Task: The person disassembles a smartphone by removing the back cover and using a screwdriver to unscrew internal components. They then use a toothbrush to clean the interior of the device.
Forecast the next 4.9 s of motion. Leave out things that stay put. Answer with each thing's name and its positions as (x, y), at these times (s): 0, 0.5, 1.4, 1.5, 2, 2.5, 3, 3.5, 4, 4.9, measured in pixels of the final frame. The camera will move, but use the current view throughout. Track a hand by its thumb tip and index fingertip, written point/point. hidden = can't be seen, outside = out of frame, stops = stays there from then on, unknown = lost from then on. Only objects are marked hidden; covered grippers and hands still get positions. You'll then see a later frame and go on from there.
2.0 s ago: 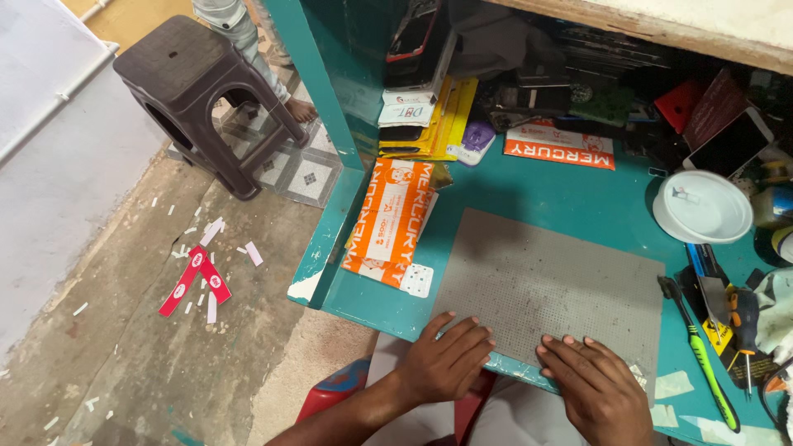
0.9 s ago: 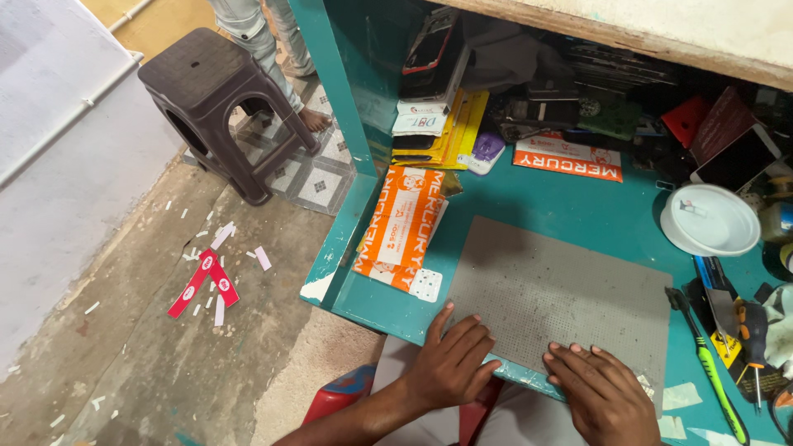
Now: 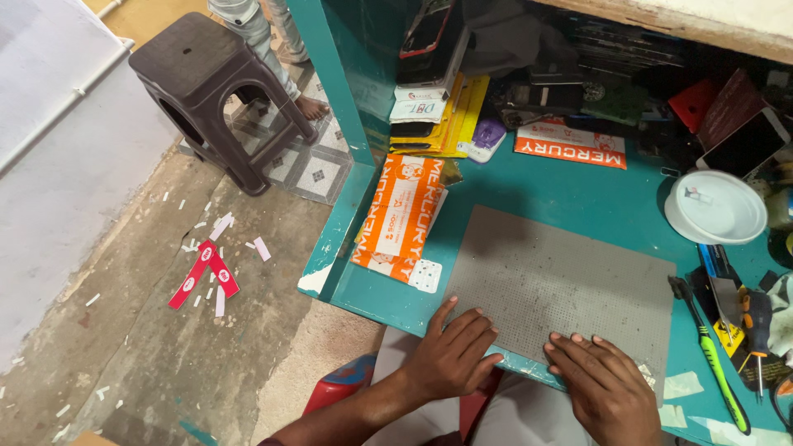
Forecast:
screwdriver with dark and orange handle: (757, 331) (757, 331) (757, 331) (757, 331) (757, 331) (757, 331) (757, 331) (757, 331) (741, 308) hidden
right hand: (550, 368)/(544, 345) (548, 369)/(543, 344) (547, 369)/(543, 345) (546, 370)/(541, 346) (545, 370)/(538, 345) (606, 365)/(607, 340) (639, 370)/(605, 328) (647, 350)/(655, 342) (695, 341)/(712, 328) outside

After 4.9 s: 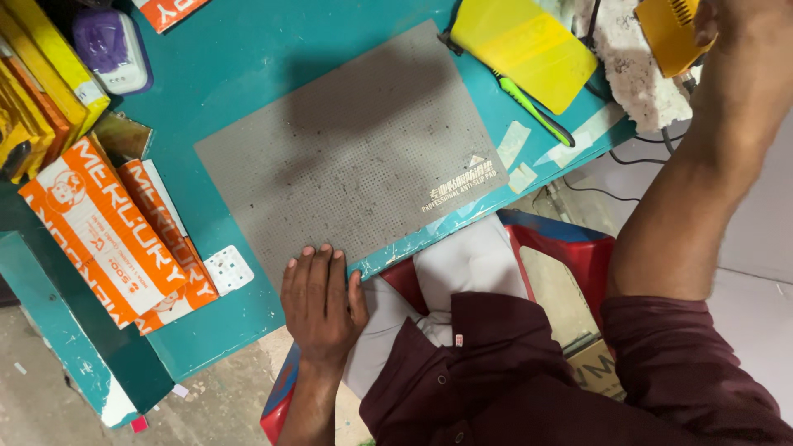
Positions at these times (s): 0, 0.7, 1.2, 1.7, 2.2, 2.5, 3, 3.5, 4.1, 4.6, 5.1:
green and black toothbrush: (518, 94) (518, 94) (518, 94) (518, 94) (518, 94) (489, 77) (525, 47) (529, 45) (516, 44) stops
translucent yellow plastic sheet: (522, 52) (522, 52) (522, 52) (470, 88) outside outside stops
orange and white Mercury packet: (102, 232) (102, 232) (102, 232) (102, 232) (102, 232) (102, 232) (102, 232) (102, 232) (102, 232) (102, 232) (115, 244)
left hand: (353, 268)/(338, 253) (353, 267)/(337, 251) (352, 267)/(336, 251) (350, 273)/(333, 258) (350, 273)/(332, 259) (351, 273)/(332, 260) (360, 270)/(339, 258) (363, 269)/(338, 253) (353, 261)/(325, 245) (286, 252)/(260, 238) (267, 237)/(207, 231)
right hand: (713, 5)/(705, 27) (605, 16)/(608, 7) (548, 71)/(575, 28) (504, 128)/(528, 40) (558, 41)/(593, 2) (499, 89)/(524, 72) (547, 70)/(549, 51) (536, 57)/(540, 40) (366, 198)/(358, 132) (386, 191)/(365, 134) (385, 193)/(369, 140)

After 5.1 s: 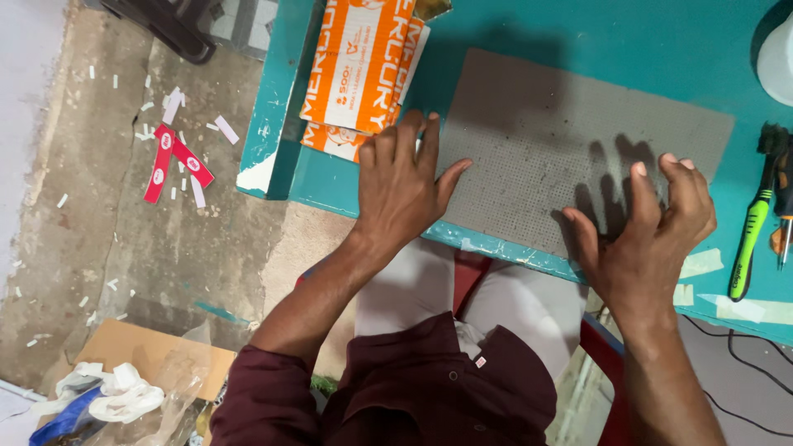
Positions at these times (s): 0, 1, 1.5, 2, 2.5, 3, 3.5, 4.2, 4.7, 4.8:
smartphone body with exposed battery: hidden hidden outside (442, 239) (634, 245) (637, 182) (624, 173) (623, 190) (668, 187) (668, 187)
black phone back cover with yellow sticker: hidden hidden outside (400, 187) (578, 202) (502, 74) (496, 42) (495, 55) (524, 46) (524, 46)
orange and white Mercury packet: (358, 59) (369, 39) stops
right hand: (567, 216)/(634, 174) (576, 223)/(632, 168) (581, 212)/(629, 163) (599, 226)/(622, 170) (688, 219)/(635, 195) (690, 209)/(649, 184) (672, 212)/(648, 192) (604, 248)/(666, 186) (700, 216)/(748, 194) outside

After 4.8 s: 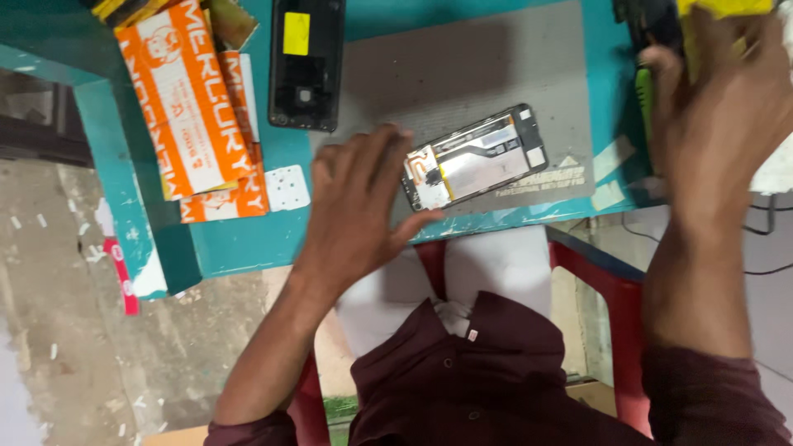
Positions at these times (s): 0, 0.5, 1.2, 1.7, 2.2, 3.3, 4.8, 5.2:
smartphone body with exposed battery: (475, 159) (439, 159) (429, 141) (432, 134) (431, 137) (481, 211) (480, 173) (483, 175)
screwdriver with dark and orange handle: (662, 25) (686, 29) (534, 188) (530, 185) (555, 96) (553, 83) stops
translucent yellow plastic sheet: (725, 12) (729, 47) (705, 59) stops
left hand: (427, 210)/(398, 135) (405, 209)/(384, 141) (474, 199)/(477, 141) (488, 189)/(481, 132) (482, 185)/(465, 117) (487, 254)/(499, 225) (492, 235)/(497, 218) (482, 246)/(498, 241)
right hand: (640, 83)/(673, 46) (685, 70)/(699, 45) (520, 171)/(505, 142) (517, 176)/(505, 133) (545, 118)/(587, 44) (514, 219)/(538, 202) (544, 198)/(567, 197) (536, 215)/(557, 227)

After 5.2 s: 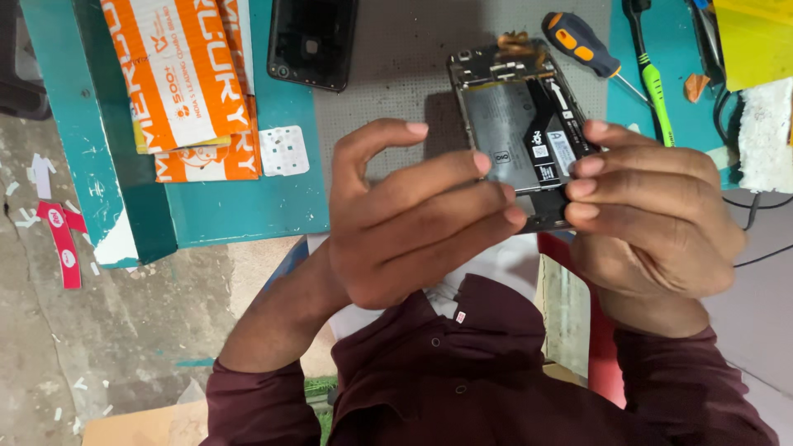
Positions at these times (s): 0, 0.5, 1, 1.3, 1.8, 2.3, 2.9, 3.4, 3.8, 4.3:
smartphone body with exposed battery: (520, 136) (521, 144) (514, 144) (519, 150) (516, 150) (548, 123) (390, 110) (390, 105) (363, 110) (370, 112)
green and black toothbrush: (649, 72) (649, 72) (649, 72) (649, 72) (649, 72) (649, 72) (649, 72) (649, 54) (637, 166) (523, 174)
left hand: (503, 220)/(523, 214) (495, 227)/(521, 237) (493, 231)/(509, 231) (485, 222)/(505, 223) (490, 237)/(514, 244) (477, 213)/(477, 214) (465, 172)/(468, 140) (456, 165)/(460, 139) (440, 164)/(444, 149) (448, 158)/(455, 148)
right hand: (557, 190)/(578, 204) (548, 214)/(598, 207) (554, 202)/(604, 192) (557, 188)/(604, 191) (570, 226)/(615, 221) (593, 199)/(627, 221) (641, 92)/(658, 80) (657, 51)/(664, 43) (638, 163)/(661, 132) (529, 179)/(539, 165)

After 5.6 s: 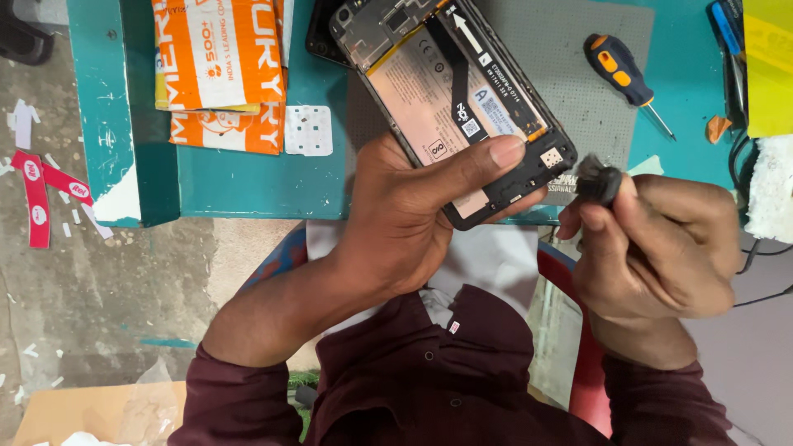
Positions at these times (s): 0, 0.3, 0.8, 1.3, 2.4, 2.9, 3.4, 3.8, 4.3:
smartphone body with exposed battery: (451, 99) (450, 99) (454, 119) (450, 116) (456, 115) (422, 87) (417, 82) (423, 90) (437, 84)
green and black toothbrush: (595, 204) (596, 196) (642, 210) (642, 208) (634, 203) (612, 205) (567, 204) (540, 227) (552, 240)
left hand: (500, 150)/(511, 145) (505, 151)/(511, 149) (536, 198)/(535, 189) (533, 193)/(528, 189) (527, 182)/(532, 186) (514, 165)/(515, 156) (517, 169)/(519, 158) (515, 171)/(513, 162) (528, 177)/(526, 173)
right hand: (590, 199)/(610, 182) (606, 195)/(619, 172) (573, 211)/(600, 175) (604, 208)/(599, 171) (575, 206)/(597, 160) (595, 201)/(635, 146) (551, 198)/(566, 181) (530, 216)/(547, 196) (530, 227)/(549, 206)

